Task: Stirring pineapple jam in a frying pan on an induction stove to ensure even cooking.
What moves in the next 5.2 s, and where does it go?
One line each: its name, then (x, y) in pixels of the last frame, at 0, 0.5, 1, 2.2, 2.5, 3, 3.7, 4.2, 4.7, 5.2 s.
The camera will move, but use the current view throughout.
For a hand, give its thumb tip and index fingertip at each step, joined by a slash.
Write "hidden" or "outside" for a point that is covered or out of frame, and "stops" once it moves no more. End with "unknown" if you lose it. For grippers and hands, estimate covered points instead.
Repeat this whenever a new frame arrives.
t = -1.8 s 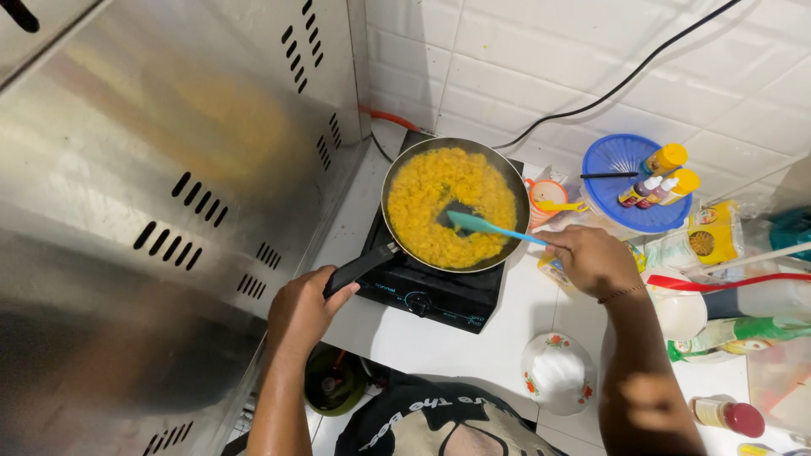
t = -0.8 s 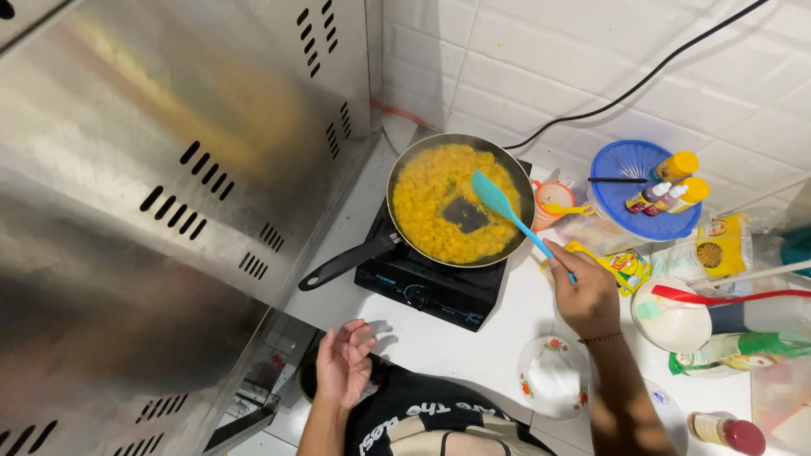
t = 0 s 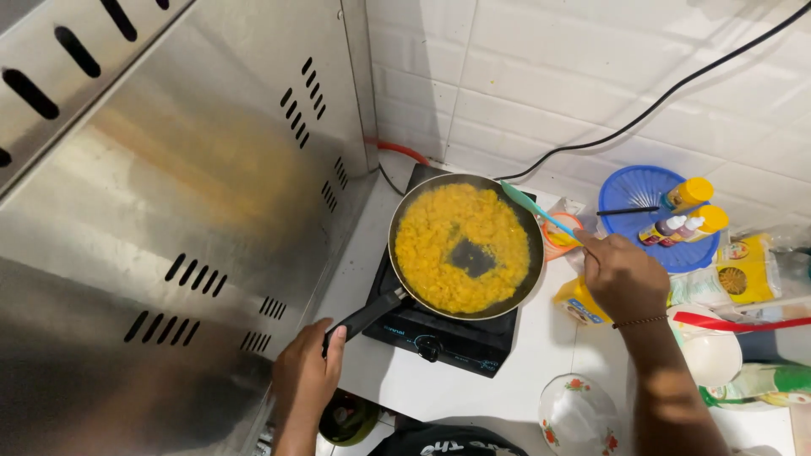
turquoise silicone spatula: (542, 213) (487, 215) (546, 219) (470, 292) (474, 264) (495, 241) (517, 237) (520, 238) (519, 223) (496, 221)
left hand: (340, 331)/(333, 329) (342, 327)/(333, 349) (354, 338)/(329, 356) (361, 336)/(326, 361) stops
right hand: (596, 247)/(579, 232) (525, 231)/(509, 219) (598, 255)/(582, 238) (545, 301)/(509, 295) (513, 281)/(500, 270) (536, 274)/(524, 261) (557, 263)/(543, 255) (557, 267)/(545, 260) (559, 251)/(550, 255) (537, 249)/(523, 237)

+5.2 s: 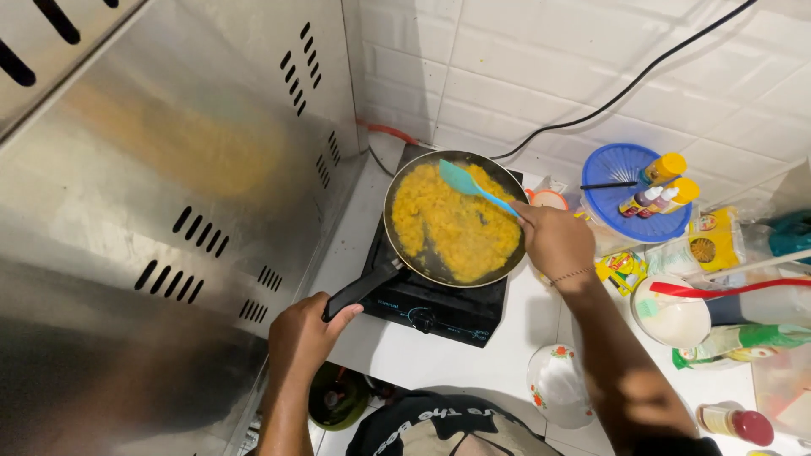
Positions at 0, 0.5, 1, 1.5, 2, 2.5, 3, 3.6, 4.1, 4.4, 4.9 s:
turquoise silicone spatula: (483, 194) (468, 253) (439, 246) (509, 252) (514, 242) (475, 249) (471, 244) (459, 234) (494, 236) (510, 235) (510, 223)
left hand: (359, 308)/(320, 329) (356, 307)/(328, 324) (358, 307)/(328, 324) (358, 306)/(327, 325) (358, 306)/(327, 325) (358, 304)/(327, 324) (358, 304)/(328, 323) (358, 304)/(328, 322) (359, 305)/(329, 324) (359, 306)/(319, 327) (350, 311)/(327, 304)
right hand: (522, 219)/(509, 208) (530, 268)/(506, 262) (498, 263)/(477, 259) (570, 268)/(547, 262) (571, 262)/(551, 255) (526, 272)/(509, 267) (515, 274)/(492, 261) (508, 271)/(488, 261) (542, 267)/(522, 260) (548, 267)/(535, 254) (554, 263)/(544, 244)

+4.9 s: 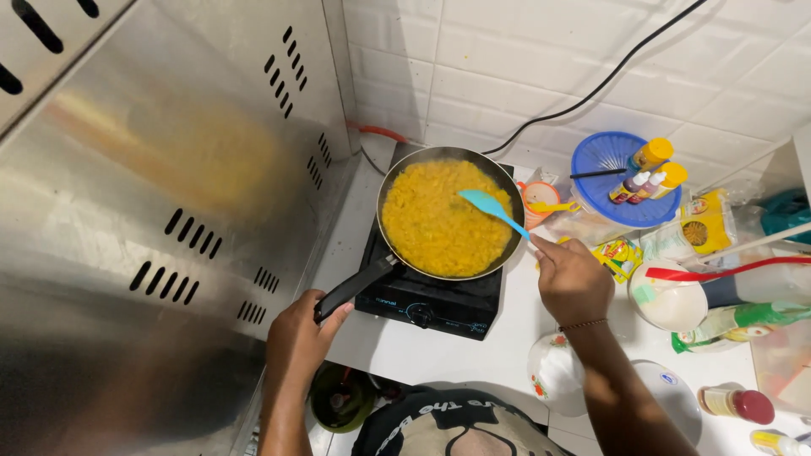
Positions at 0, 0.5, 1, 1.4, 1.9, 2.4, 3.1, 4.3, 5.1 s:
turquoise silicone spatula: (502, 214) (494, 217) (456, 179) (444, 193) (421, 158) (468, 141) (512, 221) (497, 238) (550, 206)
left hand: (349, 308)/(326, 302) (338, 316)/(319, 295) (334, 313)/(330, 303) (336, 314)/(330, 302) (357, 303)/(339, 304) (357, 302)/(339, 305) (357, 299)/(333, 314) (377, 358)/(341, 311) (313, 399)/(332, 386)
right hand: (547, 252)/(537, 233) (534, 254)/(525, 235) (495, 196)/(478, 188) (490, 199)/(470, 196) (462, 140)/(443, 145) (519, 128)/(509, 135) (540, 200)/(535, 212) (535, 281)/(529, 261) (559, 262)/(562, 236)

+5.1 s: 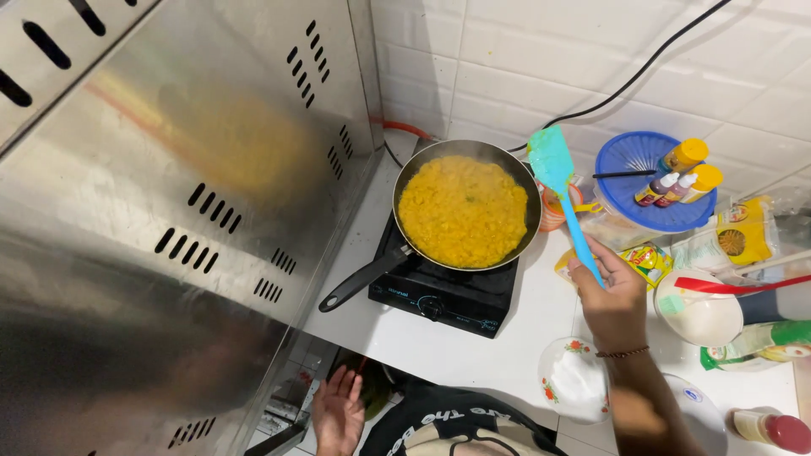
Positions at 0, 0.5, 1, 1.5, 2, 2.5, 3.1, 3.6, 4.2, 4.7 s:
turquoise silicone spatula: (566, 205) (573, 213) (568, 216) (578, 215) (575, 216) (575, 217) (546, 197) (512, 197) (543, 202) (497, 212)
right hand: (572, 262)/(579, 237) (579, 268)/(587, 246) (573, 271)/(581, 252) (580, 269)/(590, 248) (580, 271)/(590, 251) (584, 272)/(589, 252) (586, 251)/(577, 222) (541, 219)/(529, 203) (586, 255)/(574, 229) (538, 256)/(523, 233)

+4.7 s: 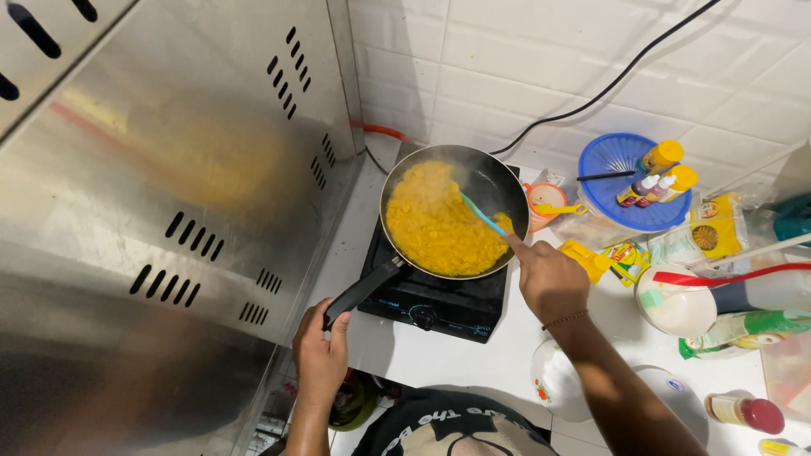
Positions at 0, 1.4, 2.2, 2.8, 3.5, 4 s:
turquoise silicone spatula: (484, 217) (468, 219) (433, 178) (522, 197) (533, 181) (513, 221)
right hand: (526, 259)/(511, 237) (545, 231)/(511, 222) (472, 161)/(453, 169) (590, 201)/(565, 194) (560, 148)/(550, 159) (539, 213)/(524, 210)

